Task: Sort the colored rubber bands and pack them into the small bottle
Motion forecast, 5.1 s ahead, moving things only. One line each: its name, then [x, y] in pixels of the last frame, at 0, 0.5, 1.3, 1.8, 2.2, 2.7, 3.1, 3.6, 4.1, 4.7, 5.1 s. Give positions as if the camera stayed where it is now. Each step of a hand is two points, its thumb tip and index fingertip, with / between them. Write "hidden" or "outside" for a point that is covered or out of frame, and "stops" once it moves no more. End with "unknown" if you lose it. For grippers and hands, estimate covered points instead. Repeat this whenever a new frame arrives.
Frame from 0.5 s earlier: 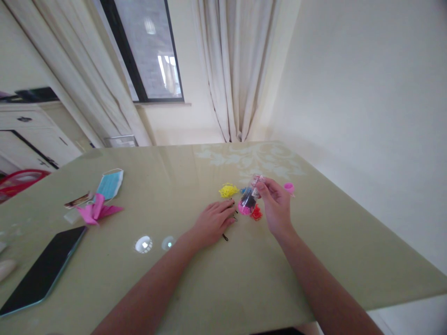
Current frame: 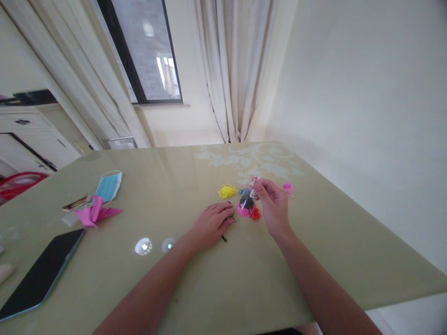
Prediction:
small clear bottle with pink base: [248, 199] [247, 201] [247, 202] [245, 204] [241, 206] [237, 208] [238, 219] [235, 214] [235, 214] [234, 202] [233, 202]
bunch of black rubber bands: [231, 213] [230, 218] [217, 225] [218, 224] [219, 225] [220, 219] [215, 198] [224, 207] [224, 227] [224, 226] [228, 226]
left hand: [233, 221]/[238, 211] [232, 218]/[237, 216] [221, 240]/[227, 219] [216, 232]/[223, 219] [215, 232]/[219, 224] [214, 213]/[216, 218] [214, 198]/[215, 198] [216, 207]/[228, 202] [216, 207]/[228, 201] [229, 238]/[229, 224] [225, 226]/[229, 231]
right hand: [255, 183]/[251, 181] [253, 184]/[251, 182] [251, 185]/[249, 182] [249, 187]/[247, 183] [241, 191]/[239, 188] [233, 200]/[232, 190] [227, 206]/[225, 198] [223, 211]/[221, 201] [225, 208]/[224, 199] [234, 194]/[234, 188] [234, 194]/[234, 188]

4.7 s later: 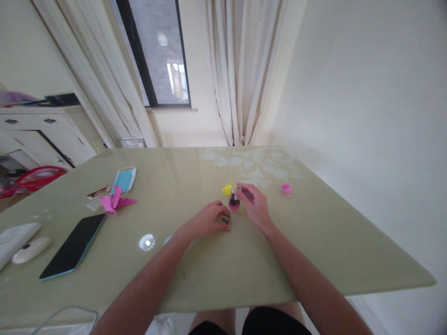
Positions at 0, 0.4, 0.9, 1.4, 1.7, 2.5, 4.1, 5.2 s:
small clear bottle with pink base: [235, 198] [235, 198] [233, 206] [233, 205] [234, 204] [238, 199] [207, 190] [209, 193]
bunch of black rubber bands: [226, 221] [229, 221] [217, 192] [229, 201] [227, 199] [221, 194] [206, 192] [207, 195]
left hand: [230, 231]/[230, 219] [226, 221]/[230, 225] [215, 192]/[218, 192] [218, 201]/[229, 197] [217, 201]/[231, 192] [221, 195]/[223, 196] [216, 192]/[210, 183] [213, 195]/[211, 185]
right hand: [236, 191]/[236, 186] [236, 191]/[236, 186] [228, 201]/[227, 192] [224, 205]/[222, 194] [227, 201]/[225, 193] [230, 198]/[231, 189] [232, 189]/[227, 188] [228, 178]/[225, 177]

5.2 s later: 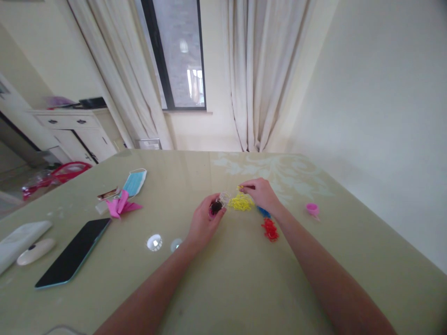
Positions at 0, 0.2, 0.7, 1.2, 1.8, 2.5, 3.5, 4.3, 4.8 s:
right hand: [241, 189]/[237, 188] [234, 188]/[231, 186] [232, 195]/[230, 195] [232, 197]/[231, 203] [232, 198]/[231, 204] [233, 196]/[233, 200] [246, 202]/[244, 202] [233, 194]/[230, 195] [234, 198]/[235, 199]

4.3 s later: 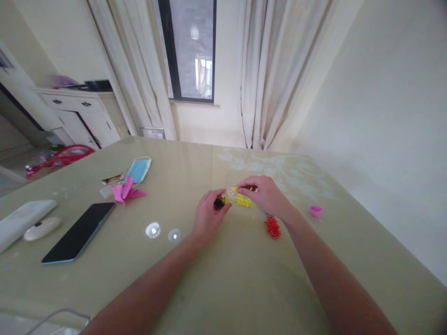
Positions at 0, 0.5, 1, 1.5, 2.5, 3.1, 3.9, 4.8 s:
right hand: [238, 189]/[235, 190] [239, 193]/[240, 194] [240, 190]/[238, 192] [243, 185]/[243, 187] [242, 199]/[240, 198] [242, 189]/[242, 188] [233, 188]/[230, 189] [236, 190]/[233, 195]

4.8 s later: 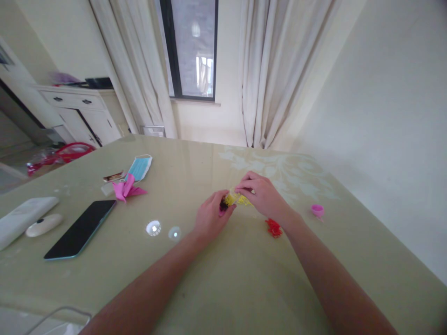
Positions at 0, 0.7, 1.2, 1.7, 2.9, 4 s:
small clear bottle with pink base: [227, 201] [229, 202] [229, 202] [229, 201] [227, 192] [225, 190]
left hand: [233, 204]/[230, 194] [233, 206]/[231, 194] [234, 207]/[232, 195] [233, 205]/[230, 194] [233, 198]/[228, 185] [230, 196]/[226, 183]
right hand: [236, 189]/[234, 194] [238, 193]/[235, 197] [239, 193]/[239, 196] [241, 187]/[236, 190] [255, 197]/[257, 199] [246, 195]/[245, 193]

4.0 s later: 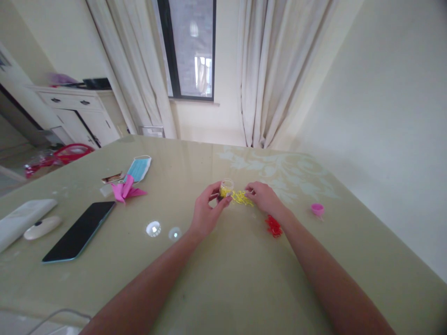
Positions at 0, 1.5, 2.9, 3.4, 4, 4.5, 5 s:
small clear bottle with pink base: [225, 191] [224, 200] [227, 200] [230, 201] [227, 199] [226, 200] [222, 194]
bunch of yellow rubber bands: [241, 197] [236, 195] [232, 198] [234, 201] [232, 199] [229, 198] [224, 194]
left hand: [230, 197]/[225, 184] [230, 202]/[228, 190] [231, 203]/[231, 189] [231, 205]/[235, 192] [229, 203]/[232, 190] [231, 202]/[231, 191] [228, 196]/[224, 186]
right hand: [246, 195]/[245, 193] [235, 183]/[234, 180] [239, 189]/[235, 190] [234, 193]/[233, 195] [241, 193]/[236, 197] [247, 193]/[237, 193] [242, 202]/[242, 202]

